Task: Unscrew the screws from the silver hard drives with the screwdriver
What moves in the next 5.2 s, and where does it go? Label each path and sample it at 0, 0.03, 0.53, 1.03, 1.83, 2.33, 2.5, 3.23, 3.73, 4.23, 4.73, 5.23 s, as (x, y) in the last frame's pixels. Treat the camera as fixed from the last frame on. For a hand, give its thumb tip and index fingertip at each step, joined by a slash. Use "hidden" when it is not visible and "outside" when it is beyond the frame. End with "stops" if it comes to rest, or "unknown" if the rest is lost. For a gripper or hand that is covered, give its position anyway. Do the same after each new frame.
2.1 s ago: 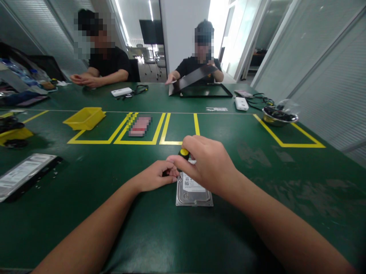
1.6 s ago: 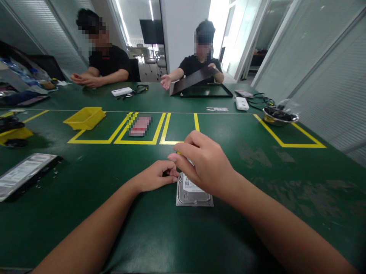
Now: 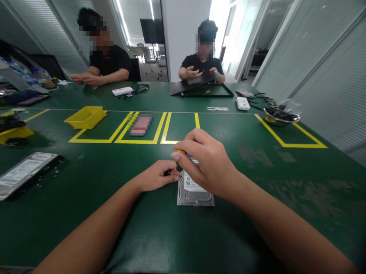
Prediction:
right hand: (176, 154)/(176, 155) (177, 153)/(175, 154) (188, 158)/(168, 161) (191, 161)/(171, 162) (191, 160)/(170, 164) (193, 160)/(174, 163) (193, 159)/(175, 163) (186, 164)/(174, 166) (190, 166)/(176, 167) (186, 164)/(174, 165) (189, 160)/(173, 159) (194, 159)/(173, 161)

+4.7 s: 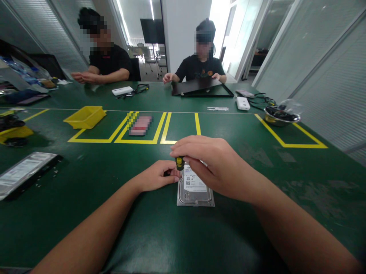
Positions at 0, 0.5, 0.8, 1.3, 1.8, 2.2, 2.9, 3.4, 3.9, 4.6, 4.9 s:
right hand: (189, 160)/(172, 159) (194, 159)/(173, 161) (195, 161)/(172, 161) (190, 158)/(182, 160) (191, 158)/(172, 157) (192, 157)/(173, 156) (189, 158)/(178, 161) (174, 163)/(186, 162) (182, 161)/(172, 157) (183, 160)/(175, 157) (169, 163)/(185, 160)

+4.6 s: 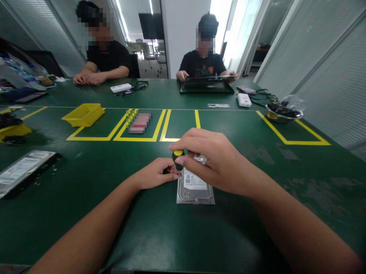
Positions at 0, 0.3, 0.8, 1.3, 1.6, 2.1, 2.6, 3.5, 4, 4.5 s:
black and yellow screwdriver: (178, 158) (179, 157) (181, 152) (181, 154) (181, 155) (181, 159) (182, 154) (180, 154) (178, 159) (179, 159)
right hand: (181, 157)/(173, 154) (167, 161)/(184, 158) (173, 156)/(179, 153) (184, 153)/(175, 149) (181, 154)/(174, 151) (184, 156)/(170, 153) (171, 155)/(179, 151) (186, 150)/(171, 146) (184, 155)/(174, 157) (185, 153)/(174, 153)

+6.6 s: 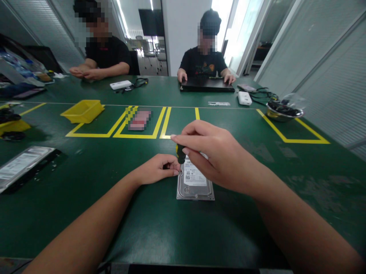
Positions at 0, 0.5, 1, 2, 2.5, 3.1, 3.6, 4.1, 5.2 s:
right hand: (187, 151)/(181, 156) (175, 151)/(180, 147) (175, 149)/(179, 143) (184, 148)/(174, 148) (185, 152)/(170, 149) (183, 151)/(169, 147) (181, 147)/(181, 142) (177, 149)/(174, 146) (183, 151)/(175, 147)

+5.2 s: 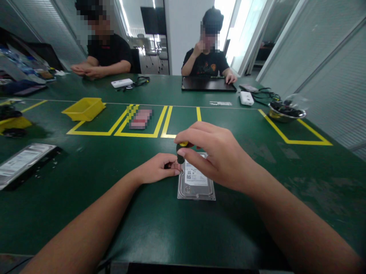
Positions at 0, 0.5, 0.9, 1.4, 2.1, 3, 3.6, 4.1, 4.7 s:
right hand: (185, 150)/(177, 147) (186, 152)/(173, 146) (186, 153)/(177, 154) (174, 159)/(175, 152) (188, 151)/(170, 148) (180, 149)/(175, 147) (195, 148)/(173, 149) (188, 149)/(176, 152) (189, 153)/(182, 155)

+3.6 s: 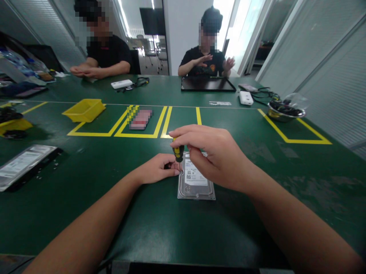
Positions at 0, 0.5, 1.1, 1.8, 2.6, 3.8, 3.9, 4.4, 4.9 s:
black and yellow screwdriver: (178, 152) (180, 155) (183, 155) (188, 151) (214, 129) (227, 151) (228, 151) (235, 152) (238, 152)
left hand: (181, 173)/(177, 173) (181, 173)/(179, 172) (181, 172)/(180, 172) (180, 171)/(177, 173) (179, 164)/(179, 166) stops
right hand: (194, 148)/(173, 149) (187, 149)/(176, 152) (189, 153)/(181, 155) (170, 152)/(192, 151) (207, 134)/(207, 121) (229, 156)/(231, 154) (230, 157)/(231, 154) (235, 155)/(238, 154) (234, 152)/(238, 150)

